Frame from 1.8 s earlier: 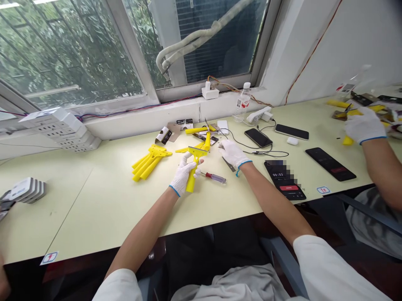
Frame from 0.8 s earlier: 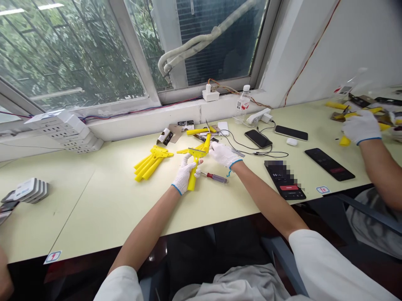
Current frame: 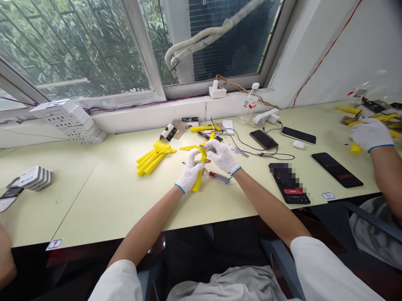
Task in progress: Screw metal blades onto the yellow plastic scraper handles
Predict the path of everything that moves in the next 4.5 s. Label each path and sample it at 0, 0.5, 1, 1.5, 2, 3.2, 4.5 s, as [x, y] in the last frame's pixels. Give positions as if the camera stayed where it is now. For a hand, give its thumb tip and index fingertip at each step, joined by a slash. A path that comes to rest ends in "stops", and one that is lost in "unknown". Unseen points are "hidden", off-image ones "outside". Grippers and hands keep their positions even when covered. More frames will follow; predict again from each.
yellow plastic scraper with blade: [200, 169] [202, 170] [203, 170] [203, 170] [202, 171] [176, 157] [184, 161]
red-handled screwdriver: [213, 174] [213, 174] [213, 174] [213, 174] [213, 174] [213, 157] [215, 147]
left hand: [206, 165]/[201, 149] [207, 166]/[202, 150] [209, 165]/[201, 150] [209, 165]/[200, 150] [208, 167]/[203, 150] [179, 153]/[172, 141] [188, 158]/[182, 147]
right hand: [206, 150]/[205, 148] [202, 151]/[202, 147] [202, 151]/[204, 145] [202, 151]/[204, 145] [209, 152]/[209, 145] [214, 159]/[222, 162] [218, 143]/[221, 144]

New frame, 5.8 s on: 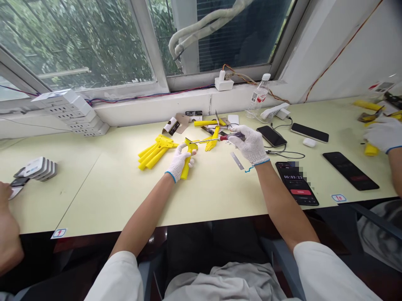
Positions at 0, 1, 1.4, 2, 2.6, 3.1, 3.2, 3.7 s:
red-handled screwdriver: [222, 138] [224, 137] [215, 135] [211, 131] stops
right hand: [230, 137]/[230, 133] [237, 138]/[236, 136] [218, 130]/[221, 126] [214, 124]/[215, 116] [216, 127]/[214, 120] [214, 127]/[214, 121] [216, 126]/[214, 124] [213, 127]/[214, 117]

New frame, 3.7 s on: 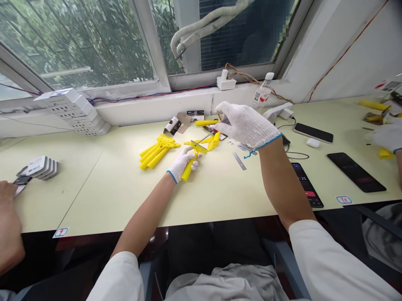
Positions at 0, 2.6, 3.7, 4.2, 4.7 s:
red-handled screwdriver: [214, 131] [233, 151] [229, 170] stops
right hand: [216, 127]/[216, 117] [231, 147]/[236, 148] [209, 140]/[211, 135] unknown

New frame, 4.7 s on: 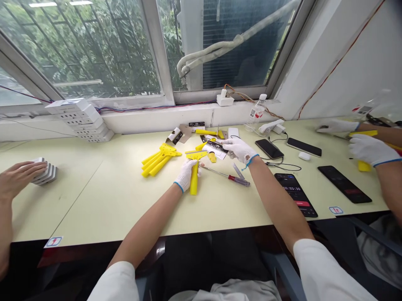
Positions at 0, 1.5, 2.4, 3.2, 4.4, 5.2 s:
yellow plastic scraper with blade: [195, 173] [214, 148] [214, 154] [221, 153] [211, 155] [212, 151]
black and white cardboard sleeve: [215, 148] [202, 170] [197, 166] [204, 167] hidden [192, 156]
left hand: [198, 161]/[198, 160] [196, 169]/[198, 154] [188, 165]/[187, 159] [196, 160]/[195, 158] unknown
right hand: [217, 144]/[219, 147] [228, 145]/[225, 148] [228, 147]/[227, 148] [234, 144]/[232, 147] [221, 150]/[220, 151] [226, 148]/[225, 149]

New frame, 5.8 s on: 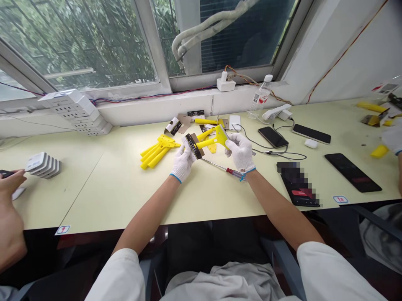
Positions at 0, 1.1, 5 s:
yellow plastic scraper with blade: [210, 141] [187, 151] [208, 124]
black and white cardboard sleeve: [194, 147] [203, 154] [222, 120]
yellow plastic scraper handle: [152, 156] [152, 156] [203, 173]
left hand: [190, 143]/[190, 139] [200, 150]/[201, 149] [210, 160]/[209, 165]
right hand: [225, 137]/[224, 140] [207, 158]/[207, 159] unknown

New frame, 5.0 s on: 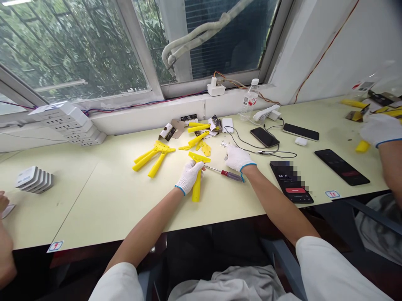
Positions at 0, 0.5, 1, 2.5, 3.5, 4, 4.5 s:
yellow plastic scraper handle: [197, 177] [198, 179] [196, 187] [188, 181] [194, 179] stops
metal blade: hidden [222, 160] [213, 172] [201, 162] [205, 164] [204, 164] [199, 161]
left hand: [204, 164]/[203, 169] [208, 169]/[209, 166] [214, 178]/[215, 176] [197, 156]/[195, 162] [203, 167]/[204, 163] [203, 165]/[203, 167] [196, 163]/[202, 161]

